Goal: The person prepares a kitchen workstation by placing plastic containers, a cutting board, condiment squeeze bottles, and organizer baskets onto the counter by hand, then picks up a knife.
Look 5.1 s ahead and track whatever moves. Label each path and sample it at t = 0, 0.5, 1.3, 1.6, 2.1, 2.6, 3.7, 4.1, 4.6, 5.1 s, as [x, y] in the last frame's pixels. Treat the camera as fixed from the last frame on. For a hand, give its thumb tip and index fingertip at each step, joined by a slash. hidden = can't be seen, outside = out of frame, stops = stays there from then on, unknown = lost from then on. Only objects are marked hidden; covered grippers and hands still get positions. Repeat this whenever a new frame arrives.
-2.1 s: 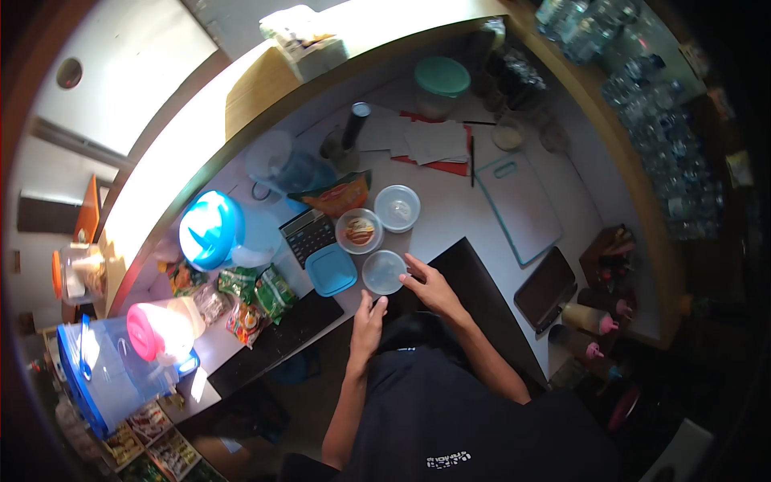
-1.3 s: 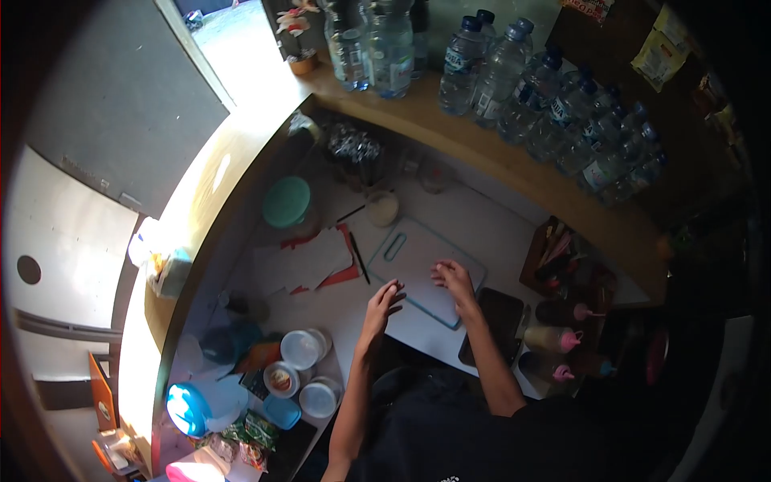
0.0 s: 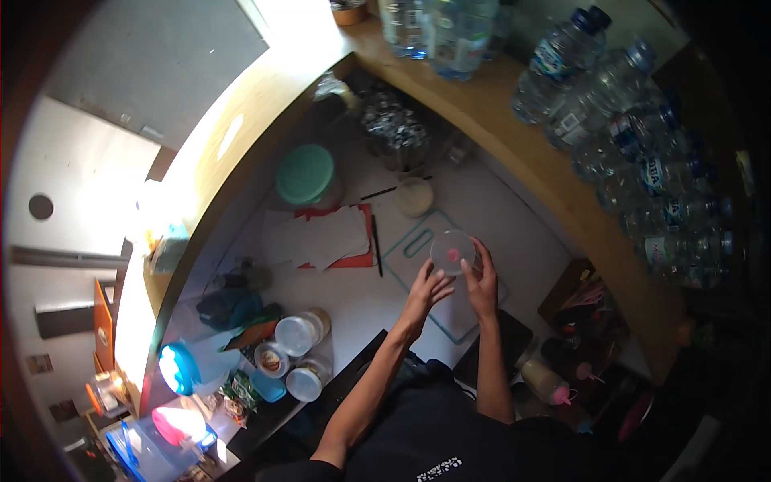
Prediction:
clear container with pink item inside: [453, 252] [341, 354] [338, 353] [334, 356] [329, 356] [329, 356] [329, 356] [329, 356] [329, 356] hidden
round container of white powder: [413, 196] [413, 196] [413, 196] [413, 196] [413, 196] [413, 196] [412, 214] [404, 255] [349, 339] [335, 352]
left hand: [440, 269]/[432, 259] [328, 383]/[337, 367] [350, 378]/[335, 362] [345, 381]/[344, 365] [361, 361]/[379, 352] [402, 236]/[397, 227] [409, 239]/[387, 224] [406, 296]/[376, 267] [364, 386]/[331, 369] [341, 401]/[318, 386]
right hand: [465, 261]/[473, 239] [353, 357]/[345, 333] [348, 354]/[346, 336] [344, 362]/[344, 344] [377, 322]/[375, 315] [435, 217]/[443, 202] [414, 219]/[425, 206] [410, 280]/[423, 251] [352, 359]/[354, 332] [338, 380]/[340, 349]

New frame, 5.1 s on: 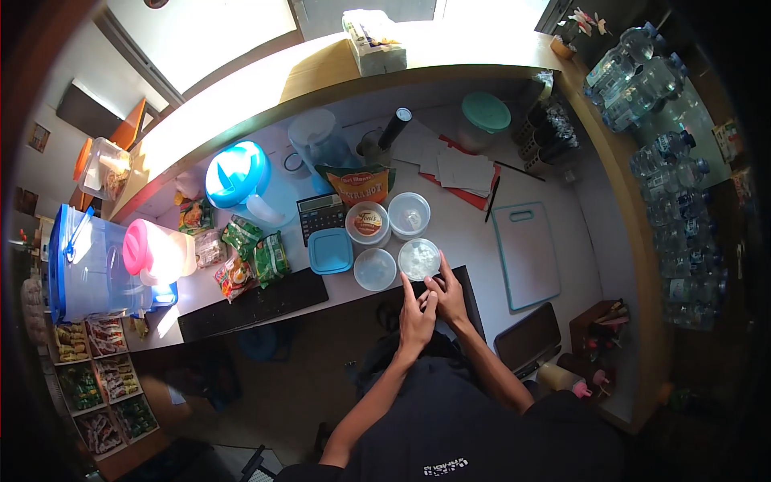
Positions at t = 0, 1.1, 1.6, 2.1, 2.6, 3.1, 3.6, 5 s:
white cutting board with blue rim: [526, 254] [526, 254] [531, 255] [529, 250] [540, 241] [448, 246] [266, 337] [271, 298]
left hand: [435, 293]/[400, 276] [457, 298]/[456, 294] [516, 223]/[511, 211] [506, 207]/[502, 200] [520, 226]/[512, 219] [378, 320]/[368, 299] [228, 367]/[234, 370] [235, 318]/[231, 322]
right hand: [426, 279]/[439, 253] [462, 280]/[470, 269] [525, 299]/[523, 302] [536, 295]/[531, 298] [567, 290]/[564, 288] [539, 241]/[532, 230] [321, 341]/[323, 332] [318, 301]/[325, 295]

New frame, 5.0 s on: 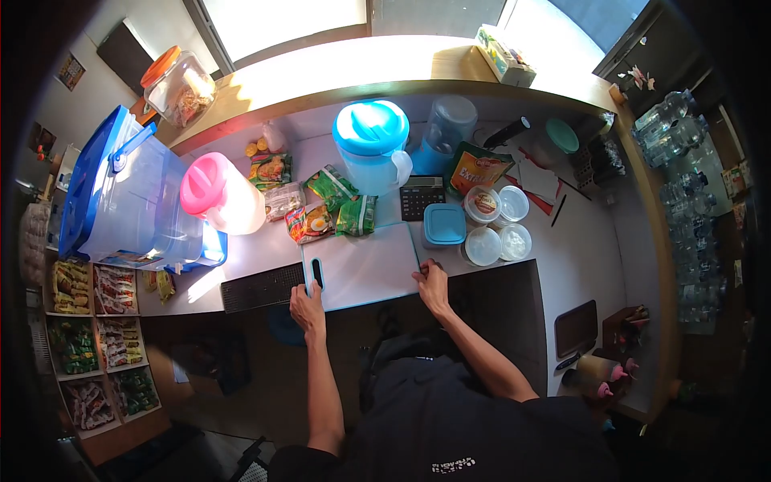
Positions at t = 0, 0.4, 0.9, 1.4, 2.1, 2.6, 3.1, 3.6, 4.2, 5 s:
pale yellow squeeze bottle with pink cap: [600, 369] [600, 369] [600, 369] [600, 369] [600, 369] [602, 368] [605, 368] [614, 355] [540, 327] [254, 258]
translucent squeeze bottle with pink cap: [587, 384] [587, 384] [587, 384] [587, 384] [587, 384] [589, 389] [590, 391] [613, 378] [569, 319] [299, 228]
left hand: [314, 283]/[304, 288] [316, 284]/[305, 290] [318, 282]/[307, 286] [344, 321]/[343, 314] [476, 320]/[475, 314] [598, 373]/[613, 359] [608, 379]/[620, 363] [618, 365]/[629, 340] [557, 338]/[551, 312] [273, 260]/[242, 255]
right hand: [416, 273]/[423, 268] [415, 276]/[426, 280] [420, 278]/[428, 280] [489, 321]/[484, 324] [552, 365]/[547, 366] [586, 385]/[598, 396] [591, 384]/[602, 392] [607, 375]/[621, 377] [565, 333]/[585, 305] [289, 249]/[300, 208]

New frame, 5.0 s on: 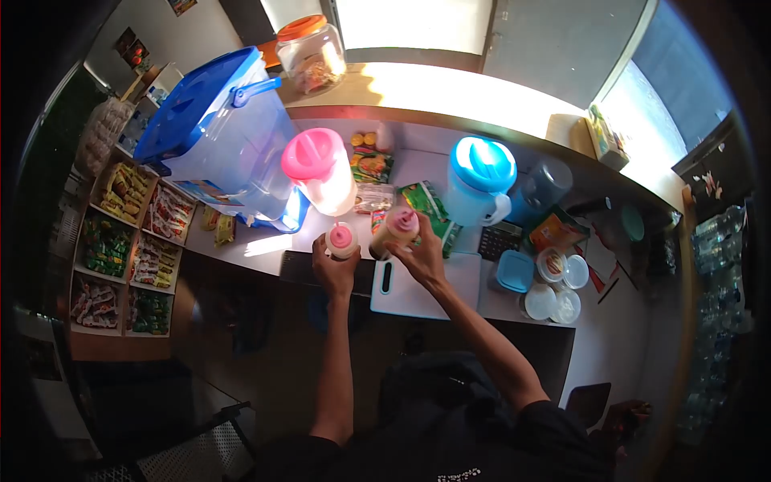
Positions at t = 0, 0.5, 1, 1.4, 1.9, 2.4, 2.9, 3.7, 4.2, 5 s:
pale yellow squeeze bottle with pink cap: [341, 241] [331, 225] [344, 213] stops
translucent squeeze bottle with pink cap: [396, 230] [356, 203] [363, 189] stops
dark sauce squeeze bottle with pink cap: [608, 444] [608, 444] [608, 444] [608, 444] [608, 444] [608, 444] [609, 446] [628, 433] [568, 386] [298, 245]
left hand: [361, 249]/[332, 234] [346, 230]/[318, 217] [359, 219]/[335, 212] [360, 223]/[335, 212] [372, 276]/[362, 268] [559, 390]/[564, 390] [608, 454]/[616, 441] [614, 441]/[629, 416] [552, 395]/[559, 360] [325, 248]/[300, 239]
right hand: [386, 246]/[408, 214] [345, 219]/[353, 198] [355, 199]/[365, 179] [376, 222]/[389, 200] [561, 352]/[557, 349] [576, 439]/[575, 436] [605, 445]/[608, 456] [616, 430]/[630, 433] [544, 386]/[569, 369] [326, 265]/[323, 235]

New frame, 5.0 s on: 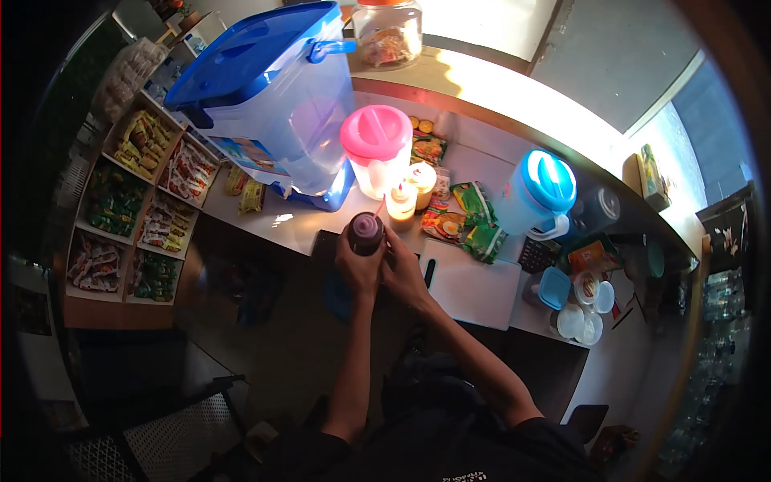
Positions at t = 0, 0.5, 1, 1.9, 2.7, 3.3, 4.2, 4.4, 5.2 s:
dark sauce squeeze bottle with pink cap: [365, 234] [351, 205] [349, 195] stops
orange sauce squeeze bottle with blue cap: outside outside outside outside outside outside [602, 443] [594, 421] [377, 241]
left hand: [384, 238]/[355, 224] [367, 207]/[338, 198] [369, 198]/[342, 189] [534, 368]/[539, 365] outside outside [600, 453]/[619, 431] [591, 433]/[607, 406] [392, 246]/[368, 226]
right hand: [381, 257]/[384, 224] [360, 227]/[364, 197] [394, 268]/[389, 260] [573, 436]/[569, 428] outside outside [595, 440]/[611, 438] [583, 421]/[605, 412] [386, 274]/[397, 237]

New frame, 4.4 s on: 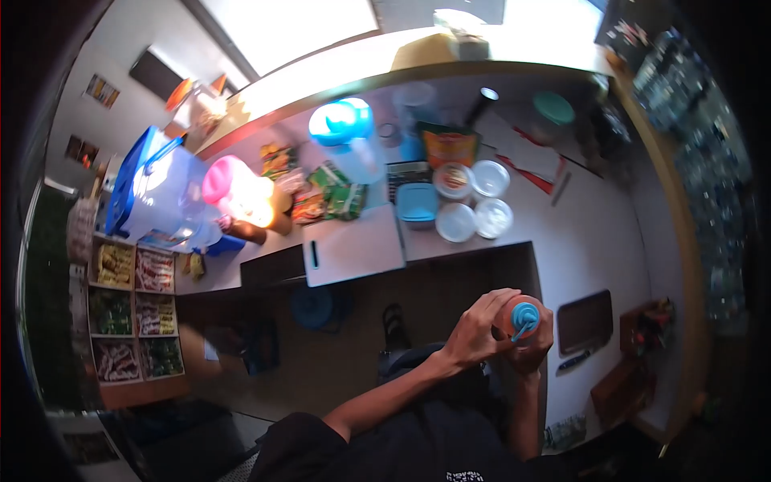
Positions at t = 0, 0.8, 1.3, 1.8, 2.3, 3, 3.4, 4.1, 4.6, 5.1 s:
orange sauce squeeze bottle with blue cap: [519, 319] [246, 248] [245, 235] [247, 236] stops
brown plastic basket: [622, 392] [622, 392] [622, 392] [622, 392] [622, 392] [622, 392] [622, 392] [620, 396] [597, 389] [479, 340]
left hand: [521, 336]/[518, 291] [248, 247]/[231, 243] [247, 233]/[229, 231] [251, 234]/[235, 233] [355, 300]/[364, 306] [504, 390]/[503, 389] [586, 404]/[584, 399] [602, 395]/[615, 383] [570, 410]/[586, 385] [452, 378]/[446, 350]
right hand: [500, 324]/[530, 301] [251, 267]/[245, 240] [257, 264]/[261, 237] [318, 265]/[320, 259] [444, 391]/[445, 392] [465, 440]/[458, 441] [589, 440]/[587, 436] [603, 424]/[606, 423] [580, 428]/[591, 419] [509, 383]/[515, 361]

